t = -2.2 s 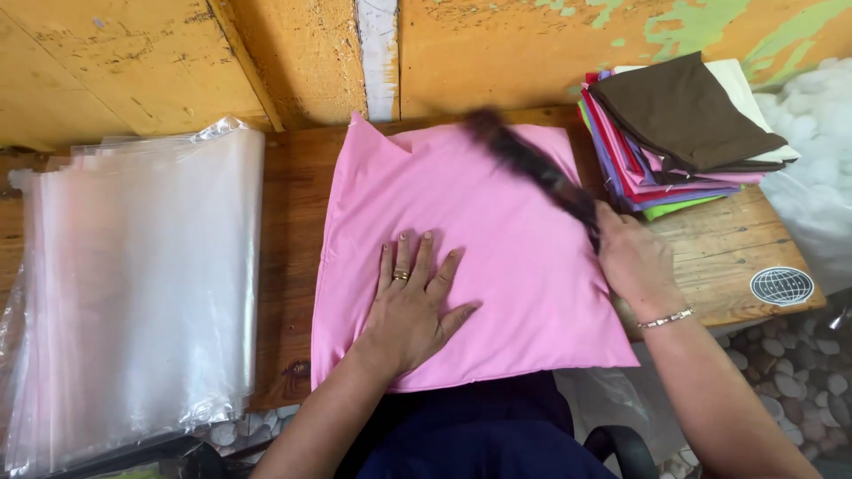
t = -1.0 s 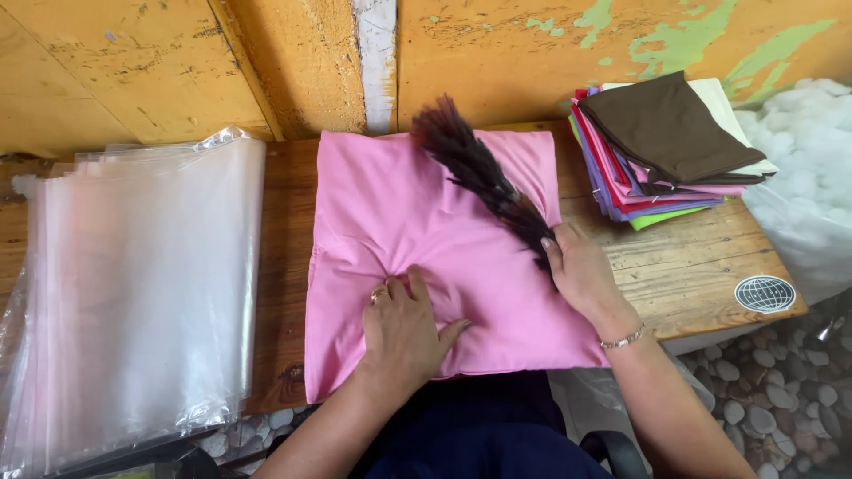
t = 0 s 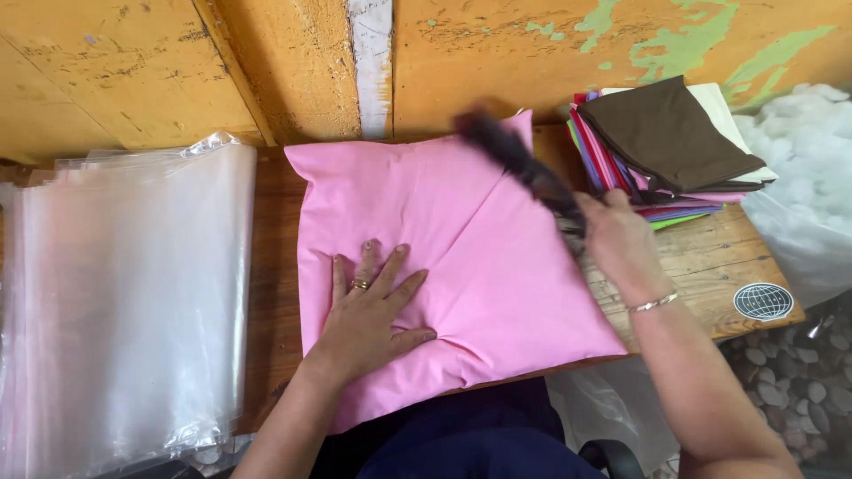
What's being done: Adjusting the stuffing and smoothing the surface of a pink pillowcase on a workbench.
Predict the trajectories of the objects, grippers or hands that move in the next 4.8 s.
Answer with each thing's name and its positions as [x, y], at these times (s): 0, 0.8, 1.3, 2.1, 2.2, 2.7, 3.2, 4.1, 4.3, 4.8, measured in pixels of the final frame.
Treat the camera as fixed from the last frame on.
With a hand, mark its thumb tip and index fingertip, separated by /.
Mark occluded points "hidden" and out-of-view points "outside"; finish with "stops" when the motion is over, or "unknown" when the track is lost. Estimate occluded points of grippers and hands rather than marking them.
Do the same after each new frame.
pink pillow: [439, 266] [450, 252] [451, 274] [442, 280] [445, 274] [441, 267] [456, 286] [441, 285] [437, 273] [427, 272]
dark feather duster: [524, 168] [370, 275] [501, 182] [488, 204] [489, 203] [483, 201] [517, 191] [444, 252] [560, 203] [481, 214]
left hand: [437, 338]/[423, 276] [470, 316]/[455, 271] [418, 280]/[403, 263] [432, 220]/[398, 179] [431, 205]/[387, 165] [425, 194]/[383, 157] [446, 224]/[388, 206] [424, 216]/[405, 176] [396, 201]/[365, 173] [359, 201]/[357, 205]
right hand: [591, 223]/[576, 199] [479, 296]/[449, 278] [538, 254]/[558, 248] [532, 280]/[544, 278] [533, 281]/[545, 280] [526, 281]/[539, 278] [562, 261]/[573, 257] [535, 304]/[519, 279] [598, 257]/[597, 238] [558, 284]/[562, 258]

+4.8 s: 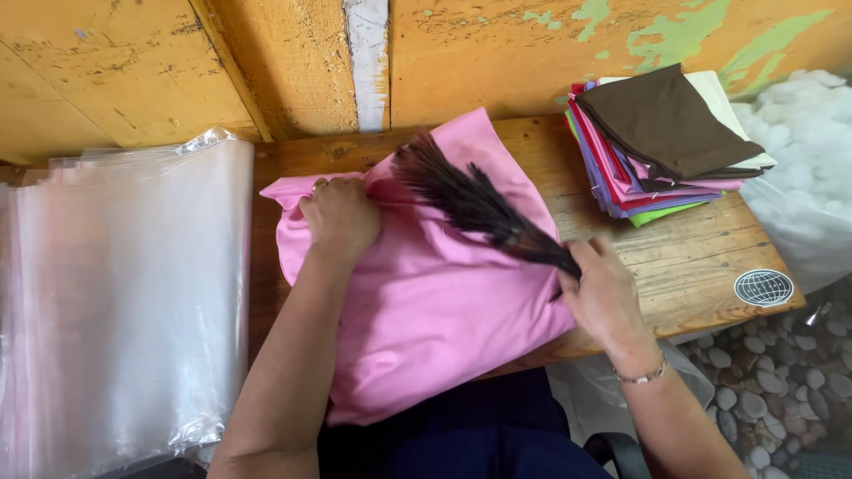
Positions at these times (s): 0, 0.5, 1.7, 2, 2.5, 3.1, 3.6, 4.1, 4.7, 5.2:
pink pillow: [429, 266] [412, 259] [414, 254] [414, 258] [446, 259] [433, 268] [430, 267] [441, 265] [428, 253] [429, 252]
dark feather duster: [482, 208] [412, 203] [442, 233] [498, 197] [453, 116] [549, 192] [538, 182] [467, 161] [483, 206] [442, 238]
left hand: [359, 196]/[357, 200] [388, 235]/[355, 192] [412, 237]/[376, 211] [388, 232]/[364, 215] [408, 264]/[394, 272] [436, 254]/[404, 201] [428, 256]/[401, 210] [460, 286]/[424, 249] [435, 269]/[402, 228] [431, 270]/[397, 231]
right hand: [560, 276]/[564, 250] [503, 264]/[477, 230] [527, 283]/[504, 255] [510, 295]/[534, 270] [542, 178]/[544, 155] [591, 264]/[585, 237] [580, 247]/[576, 222] [530, 226]/[526, 196] [556, 283]/[545, 245] [532, 303]/[516, 271]

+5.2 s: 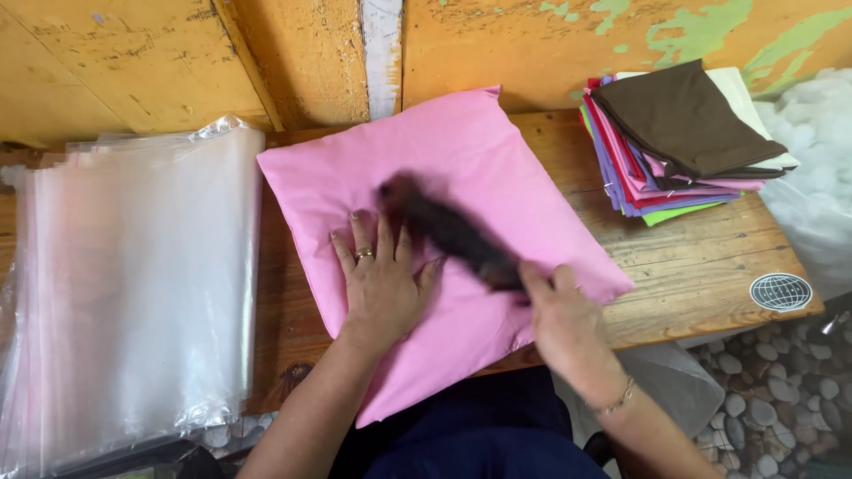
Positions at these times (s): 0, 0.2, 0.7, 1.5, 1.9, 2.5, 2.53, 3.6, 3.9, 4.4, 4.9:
pink pillow: [437, 246] [432, 247] [429, 246] [432, 241] [436, 249] [437, 245] [437, 246] [440, 254] [449, 220] [451, 237] [451, 234]
dark feather duster: [450, 233] [529, 201] [478, 183] [415, 205] [531, 173] [506, 181] [523, 181] [516, 150] [430, 99] [532, 177] [497, 195]
left hand: [438, 264]/[406, 224] [444, 258]/[408, 218] [427, 254]/[383, 204] [452, 278]/[415, 225] [454, 275]/[414, 226] [454, 275]/[414, 227] [455, 274]/[415, 226] [431, 260]/[419, 261] [495, 310]/[486, 277] [453, 261]/[419, 215] [450, 268]/[407, 225]
right hand: [539, 301]/[524, 268] [581, 275]/[580, 253] [527, 271]/[523, 224] [466, 293]/[456, 251] [566, 225]/[556, 190] [545, 237]/[538, 209] [551, 232]/[546, 206] [541, 204]/[548, 190] [487, 177]/[492, 151] [547, 212]/[548, 184] [528, 232]/[524, 207]

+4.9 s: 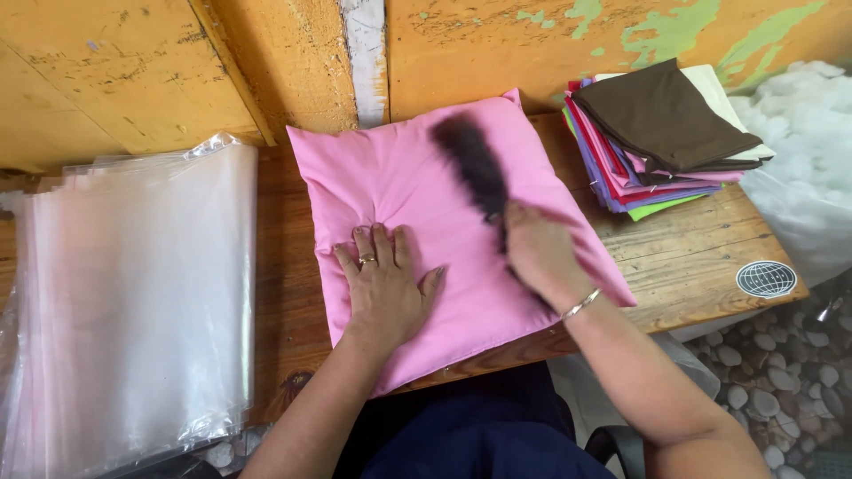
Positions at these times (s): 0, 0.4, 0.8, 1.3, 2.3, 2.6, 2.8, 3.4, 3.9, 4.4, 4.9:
pink pillow: [442, 237] [440, 239] [440, 240] [444, 242] [443, 250] [447, 254] [445, 254] [487, 62] [478, 217] [439, 278] [438, 274]
dark feather duster: [486, 197] [416, 243] [458, 176] [535, 175] [529, 196] [530, 155] [514, 146] [696, 44] [648, 141] [502, 216] [542, 194]
left hand: [443, 270]/[399, 231] [438, 279]/[399, 238] [442, 271]/[405, 225] [445, 270]/[411, 228] [441, 287]/[401, 248] [390, 184]/[315, 146] [387, 185]/[303, 169] [382, 129]/[359, 108] [463, 233]/[436, 208] [466, 307]/[429, 282] [460, 275]/[434, 226]
right hand: [518, 231]/[513, 207] [465, 289]/[445, 255] [475, 214]/[467, 196] [546, 186]/[545, 181] [541, 217]/[541, 206] [542, 173]/[539, 172] [512, 159]/[515, 153] [651, 79]/[667, 50] [640, 176]/[643, 157] [508, 220]/[507, 183] [542, 193]/[550, 184]

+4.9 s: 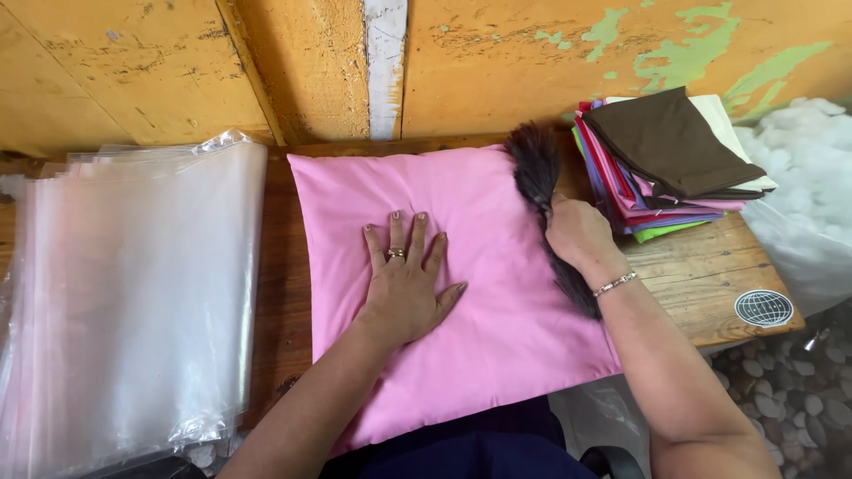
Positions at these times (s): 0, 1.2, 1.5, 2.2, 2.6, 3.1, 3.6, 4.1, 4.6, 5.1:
pink pillow: [442, 286] [429, 277] [426, 264] [406, 271] [417, 274] [418, 277] [419, 261] [436, 269] [450, 280] [452, 281]
dark feather duster: [549, 213] [547, 248] [546, 231] [441, 249] [526, 194] [521, 193] [548, 305] [477, 276] [517, 179] [525, 167]
left hand: [465, 289]/[441, 238] [497, 272]/[464, 224] [491, 309]/[473, 231] [489, 326]/[478, 278] [508, 317]/[500, 269] [505, 319]/[498, 267] [414, 277]/[429, 257] [516, 332]/[490, 283] [507, 351]/[514, 293] [507, 345]/[515, 293]
right hand: [549, 212]/[556, 203] [544, 260]/[547, 237] [545, 237]/[551, 211] [467, 263]/[449, 238] [524, 196]/[527, 179] [518, 189]/[520, 184] [537, 317]/[545, 308] [509, 288]/[487, 270] [542, 212]/[535, 196] [541, 181]/[532, 170]

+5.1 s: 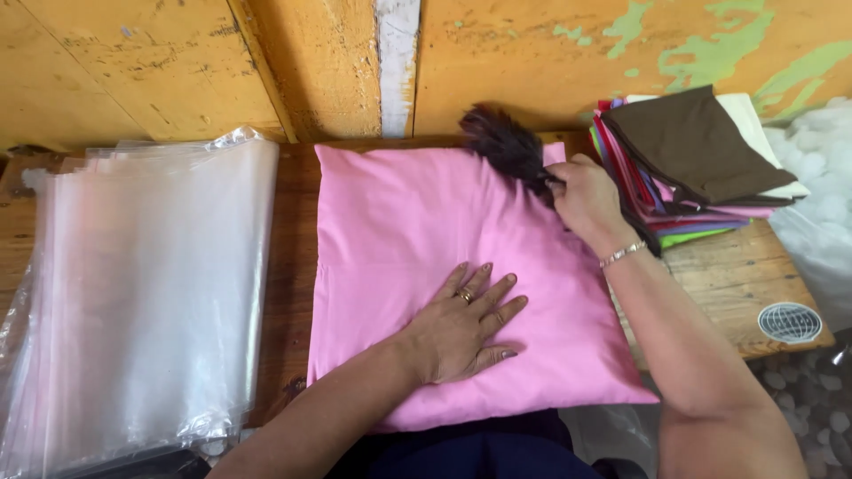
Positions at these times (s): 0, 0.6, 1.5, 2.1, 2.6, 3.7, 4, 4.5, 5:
pink pillow: [459, 286] [459, 282] [472, 299] [444, 263] [446, 260] [435, 250] [443, 250] [442, 261] [443, 286]
dark feather duster: [539, 170] [429, 194] [527, 188] [529, 197] [574, 187] [594, 217] stops
left hand: [514, 354]/[524, 301] [520, 354]/[526, 296] [498, 278]/[475, 237] [442, 212]/[393, 172] [487, 260]/[463, 216] [486, 257]/[460, 198] [488, 269]/[470, 211] [485, 258]/[452, 221] [455, 234]/[450, 198]
right hand: [555, 185]/[546, 174] [450, 211]/[448, 207] [543, 233]/[542, 206] [539, 235]/[544, 209] [579, 215]/[589, 186] [486, 246]/[506, 200] [491, 264]/[509, 235] [478, 205]/[484, 173] [466, 217]/[470, 180]

